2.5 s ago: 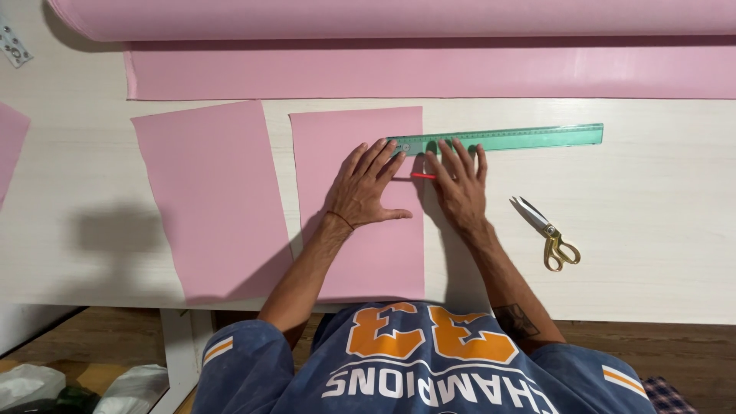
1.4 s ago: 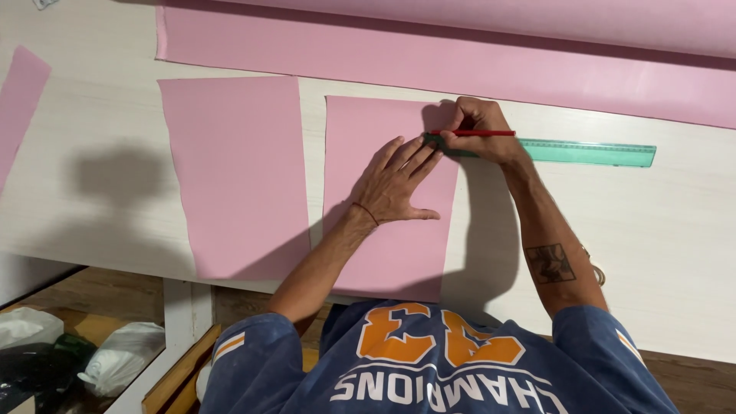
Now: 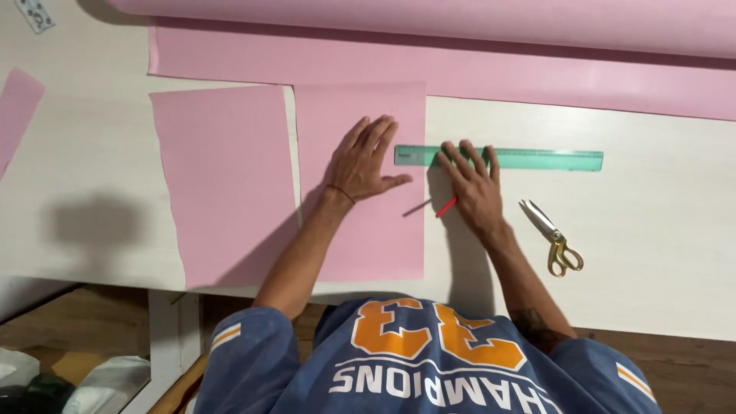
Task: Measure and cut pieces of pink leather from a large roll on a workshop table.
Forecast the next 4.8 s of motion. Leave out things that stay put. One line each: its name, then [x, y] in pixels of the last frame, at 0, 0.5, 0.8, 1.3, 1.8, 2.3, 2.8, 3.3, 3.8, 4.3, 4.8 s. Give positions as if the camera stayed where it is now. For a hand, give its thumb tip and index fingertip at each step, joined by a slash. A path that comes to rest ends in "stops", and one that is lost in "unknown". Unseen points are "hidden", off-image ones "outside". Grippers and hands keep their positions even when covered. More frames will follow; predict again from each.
green plastic ruler: [499, 159] [486, 233] [484, 239] [483, 238] [484, 241] [483, 241] [482, 242] [478, 237] stops
red pencil: [453, 201] [444, 284] [442, 295] [439, 287] [437, 287] [437, 288] [441, 283] [423, 229] [422, 230] [422, 228] [436, 214]
rectangular pink leather sheet: [361, 182] [366, 213] [364, 228] stops
left hand: [411, 179]/[394, 123] [399, 166]/[391, 132] [403, 227]/[401, 197] [405, 270]/[398, 244] [401, 268]/[395, 249] [401, 268]/[395, 248] [401, 268]/[395, 250] [400, 264]/[394, 248] stops
right hand: [455, 173]/[437, 154] [441, 256]/[428, 239] [441, 264]/[425, 249] [442, 259]/[426, 243] [440, 258]/[424, 244] [439, 257]/[424, 243] [438, 256]/[426, 242] [397, 241]/[405, 234] [396, 237]/[407, 231] [395, 234]/[406, 230] [410, 213]/[414, 207]

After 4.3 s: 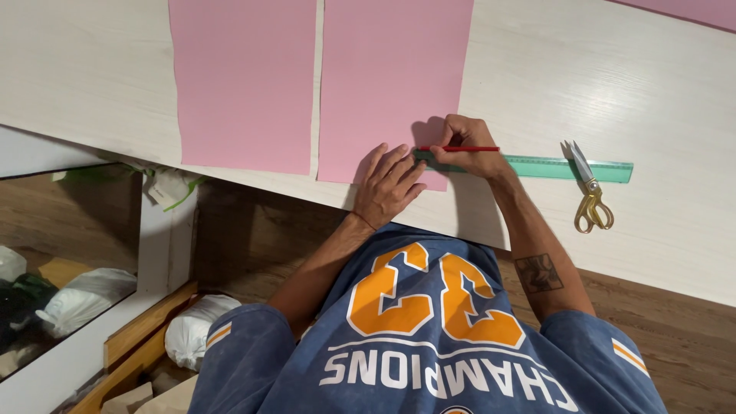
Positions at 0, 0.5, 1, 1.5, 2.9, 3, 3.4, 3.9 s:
green plastic ruler: [522, 166] [522, 166] [525, 165] outside [427, 105] stops
red pencil: [459, 148] [477, 134] [484, 163] [628, 28] [460, 124] stops
left hand: [426, 182]/[422, 164] [427, 181]/[422, 162] [431, 184]/[421, 159] [425, 201]/[418, 186] [417, 158]/[424, 86] stops
right hand: [427, 151]/[440, 148] [449, 129]/[454, 123] [484, 171]/[485, 145] outside [451, 133]/[453, 92] stops

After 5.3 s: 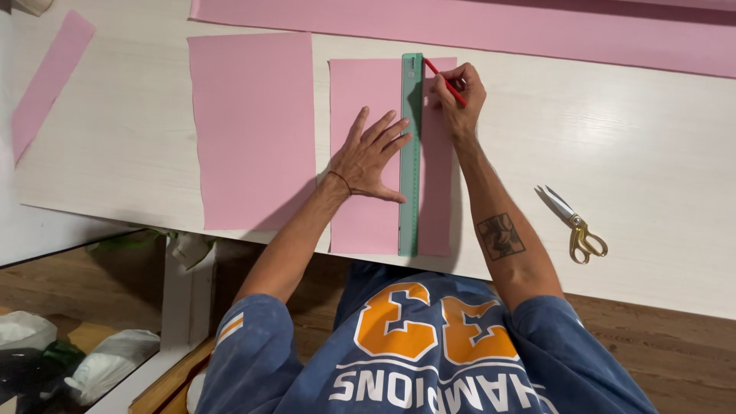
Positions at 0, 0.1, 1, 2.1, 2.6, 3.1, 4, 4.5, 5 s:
green plastic ruler: [409, 154] [411, 153] [418, 164] [364, 103] [456, 123] [634, 158] stops
red pencil: [444, 82] [444, 87] [533, 225] [550, 161] stops
gold-handled scissors: [576, 222] [576, 222] [576, 222] [540, 193] [610, 247] [581, 258] [443, 266] [436, 250] [434, 249]
rectangular pink leather sheet: [392, 156] [392, 156] [392, 156] [392, 156] [392, 156] [392, 156] [418, 122] [419, 131] [418, 133]
left hand: [405, 206]/[410, 133] [406, 206]/[410, 133] [407, 200]/[419, 143] [360, 156]/[344, 138] [413, 156]/[414, 150] [544, 196]/[543, 162] [426, 226]/[423, 227] stops
right hand: [437, 78]/[445, 79] [436, 84]/[445, 86] [520, 218]/[517, 204] [553, 216]/[572, 191] [539, 262]/[538, 244] [534, 272]/[497, 268] [441, 288]/[433, 312] [431, 277]/[421, 290] [428, 276]/[419, 289]

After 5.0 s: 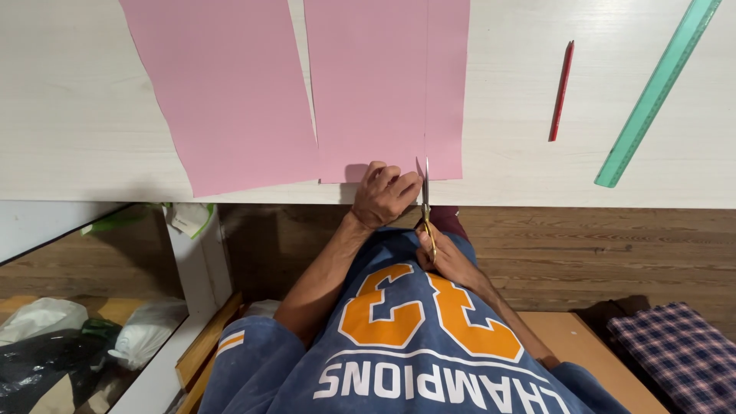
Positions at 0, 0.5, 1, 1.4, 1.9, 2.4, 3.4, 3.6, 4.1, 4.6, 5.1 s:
gold-handled scissors: [425, 212] [425, 209] [425, 204] [426, 197] [427, 194] [430, 185] [428, 182] [429, 178] [429, 164] [430, 150] [431, 141]
left hand: [416, 178]/[410, 185] [416, 178]/[411, 184] [417, 183]/[414, 186] [417, 187]/[414, 187] [416, 188]/[415, 188] [419, 187]/[415, 191] [422, 195]/[416, 181] [421, 189]/[416, 176] [421, 187]/[417, 176] [412, 188]/[415, 171] [425, 199]/[418, 187]
right hand: [423, 232]/[416, 246] [420, 232]/[415, 245] [420, 227]/[417, 240] [422, 221]/[420, 236] [421, 214]/[420, 232] [429, 201]/[423, 222] [432, 189]/[419, 216] [429, 187]/[419, 215] [426, 177]/[421, 201] [426, 163]/[416, 185] [428, 155]/[421, 177]

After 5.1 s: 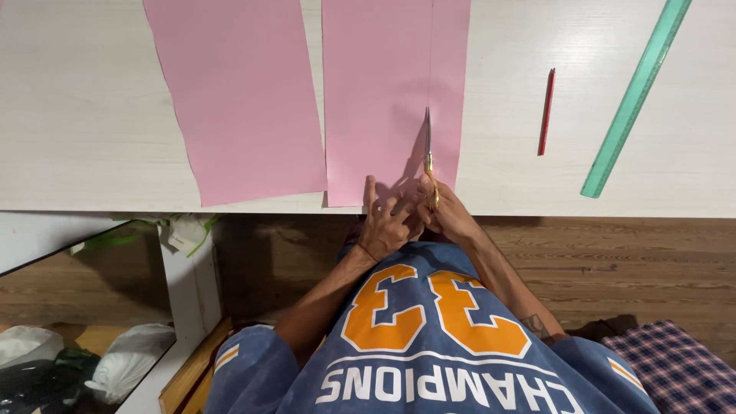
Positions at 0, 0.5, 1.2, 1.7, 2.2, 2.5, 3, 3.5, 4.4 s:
gold-handled scissors: [429, 161] [431, 147] [430, 121] [430, 107] [430, 93] [427, 85] [426, 74] [427, 62] [429, 39]
rectangular pink leather sheet: [394, 98] [397, 101] [394, 102] [392, 101] [390, 104] [388, 110] [386, 112] [386, 114] [376, 117]
left hand: [424, 216]/[417, 205] [412, 218]/[408, 225] [425, 221]/[419, 216] stops
right hand: [426, 174]/[420, 195] [426, 156]/[421, 180] [424, 131]/[422, 156] [425, 115]/[422, 142] [424, 103]/[419, 130] [422, 93]/[420, 124] [419, 82]/[415, 109] [420, 70]/[416, 99] [418, 43]/[414, 77]

